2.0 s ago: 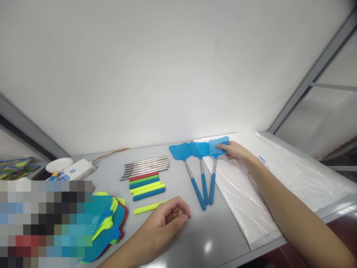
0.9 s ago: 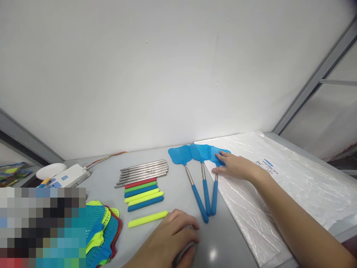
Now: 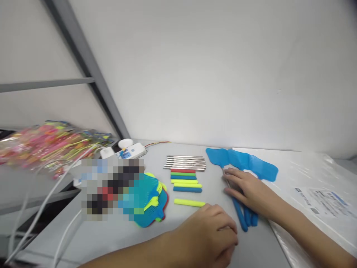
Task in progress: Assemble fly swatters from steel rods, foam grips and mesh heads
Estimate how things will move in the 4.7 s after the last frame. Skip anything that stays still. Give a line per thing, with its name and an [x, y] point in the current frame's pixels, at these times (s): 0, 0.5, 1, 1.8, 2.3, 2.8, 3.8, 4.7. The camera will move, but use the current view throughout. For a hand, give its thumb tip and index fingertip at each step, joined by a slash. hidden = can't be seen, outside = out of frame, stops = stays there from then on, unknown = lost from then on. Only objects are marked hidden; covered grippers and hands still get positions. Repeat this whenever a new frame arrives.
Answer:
blue mesh head: [144, 190] [144, 190] [154, 191] [161, 200] [123, 233] [117, 205] [153, 192] [151, 194]
neon yellow mesh head: [153, 200] [153, 200] [153, 200] [153, 200] [139, 195] [153, 201] [207, 206] [166, 195]
telescopic steel rod: hidden hidden [178, 159] [179, 164] [158, 204] [178, 216] [245, 237] [206, 210]
left hand: [234, 248]/[238, 247] [166, 214]/[170, 210] [139, 215]/[143, 208] [126, 226]/[129, 229] outside [90, 235]/[90, 241] [158, 219]/[161, 218] [184, 152]/[180, 168]

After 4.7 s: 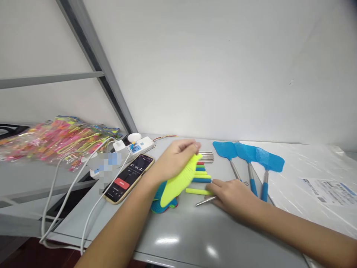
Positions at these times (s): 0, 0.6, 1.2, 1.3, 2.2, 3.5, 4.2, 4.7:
neon yellow mesh head: [180, 181] [212, 232] [211, 214] stops
telescopic steel rod: [214, 198] [246, 181] [248, 208] [252, 210] [270, 175] [247, 175] [239, 185] [221, 148]
neon yellow foam grip: [199, 192] [230, 171] [229, 182] [230, 183] [238, 191] [228, 180] [228, 185] [221, 178]
left hand: [195, 142]/[191, 157] [234, 209]/[226, 206] [236, 184]/[231, 185] [234, 181]/[231, 186] [240, 194]/[234, 203] [229, 184]/[222, 190] [228, 190]/[218, 192] [215, 162]/[213, 163]
right hand: [209, 197]/[208, 191] [238, 177]/[238, 172] [239, 194]/[232, 186] [240, 196]/[233, 187] [272, 157]/[262, 174] [255, 169]/[252, 171] [248, 185]/[239, 184] [248, 179]/[251, 168]

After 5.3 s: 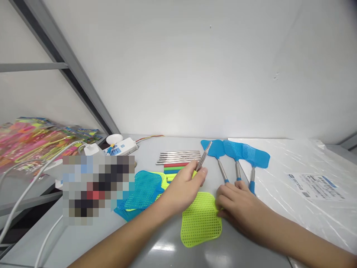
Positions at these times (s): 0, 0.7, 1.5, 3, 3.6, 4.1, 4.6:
neon yellow mesh head: [201, 219] [216, 227] [220, 225] [261, 153] [255, 157] [258, 157] [254, 159]
telescopic steel rod: [203, 157] [217, 185] [210, 167] [230, 183] [227, 184] [222, 186] [225, 186]
neon yellow foam grip: [194, 174] [192, 196] [190, 228] [210, 214] [188, 236] [190, 239] [193, 242]
left hand: [207, 169]/[203, 177] [217, 213]/[206, 191] [215, 180]/[211, 191] [225, 189]/[234, 207] [224, 189]/[226, 207] [223, 194]/[218, 206] [226, 189]/[225, 209]
right hand: [219, 206]/[223, 209] [225, 196]/[229, 206] [236, 234]/[216, 205] [261, 153]/[257, 159] [253, 159]/[252, 170] [253, 157]/[251, 170] [245, 161]/[241, 167]

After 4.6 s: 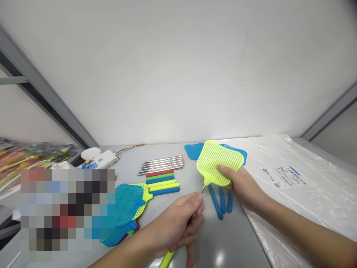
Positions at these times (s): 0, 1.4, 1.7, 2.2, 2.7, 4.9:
neon yellow mesh head: [220, 163] [284, 111] [299, 105] hidden hidden [253, 153]
telescopic steel rod: [202, 191] [235, 160] [240, 156] [248, 159] [251, 151] [204, 167]
neon yellow foam grip: [169, 255] [152, 240] [144, 242] [160, 206] [171, 179] [180, 174]
left hand: [202, 194]/[202, 215] [202, 198]/[194, 219] [201, 199]/[195, 217] [194, 199]/[187, 216] [183, 180]/[175, 190] [182, 177]/[172, 186]
right hand: [219, 164]/[218, 170] [228, 157]/[225, 171] [249, 138]/[246, 148] [226, 172]/[218, 174] [242, 150]/[235, 156] unknown

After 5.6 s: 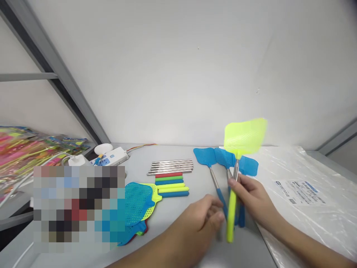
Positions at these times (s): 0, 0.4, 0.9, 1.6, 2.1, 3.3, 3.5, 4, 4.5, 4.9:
blue mesh head: [134, 201] [134, 201] [134, 201] [134, 201] [134, 201] [146, 206] [148, 205] [143, 207] [130, 200] [130, 200]
neon yellow mesh head: [244, 137] [221, 148] [217, 150] [217, 156] stops
telescopic steel rod: [235, 173] [227, 168] [221, 168] [218, 169] hidden [221, 174] stops
neon yellow foam grip: [231, 214] [237, 198] [228, 198] [231, 209] [231, 216] stops
neon yellow mesh head: [153, 199] [153, 199] [153, 199] [153, 199] hidden [153, 206] [154, 202] [176, 194] [151, 175] [154, 178]
telescopic steel rod: hidden hidden hidden hidden [170, 164] [159, 192] [156, 192] [201, 205] [195, 210] [190, 188]
left hand: [222, 211]/[224, 215] [225, 233]/[224, 231] [225, 235]/[218, 235] [226, 245]/[216, 240] [158, 216]/[153, 216] [139, 192]/[142, 197] [138, 194]/[140, 200] [141, 194]/[139, 203] [151, 154]/[153, 154] [145, 156]/[148, 159]
right hand: [228, 180]/[234, 194] [226, 169]/[237, 184] [223, 173]/[229, 181] [213, 171]/[222, 182] [175, 162]/[178, 164] [164, 204]/[168, 205] [164, 200]/[166, 202] [210, 193]/[201, 189] [200, 198]/[194, 195] [189, 190]/[186, 191]

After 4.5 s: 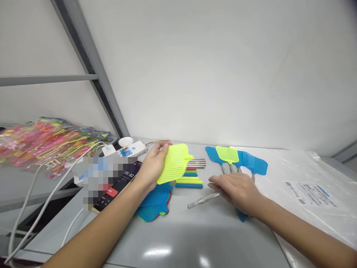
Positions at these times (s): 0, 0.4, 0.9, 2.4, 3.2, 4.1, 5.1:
neon yellow mesh head: [174, 164] [176, 167] [185, 193] [216, 226] [216, 226] [216, 226] [207, 226]
telescopic steel rod: [211, 197] [204, 179] [223, 167] [255, 173] [250, 178] [232, 188] [203, 167]
neon yellow foam grip: [190, 182] [193, 182] [210, 167] [217, 196] [218, 197] [216, 196] [200, 182]
left hand: [175, 145]/[174, 146] [168, 148]/[169, 150] [186, 165]/[185, 165] [224, 197]/[227, 200] [225, 200]/[227, 206] [220, 199]/[214, 213] [210, 180]/[204, 194]
right hand: [216, 187]/[210, 185] [204, 181]/[200, 182] [221, 174]/[220, 174] [245, 169]/[239, 182] [235, 179]/[224, 189] [231, 183]/[225, 190] [222, 245]/[215, 209]

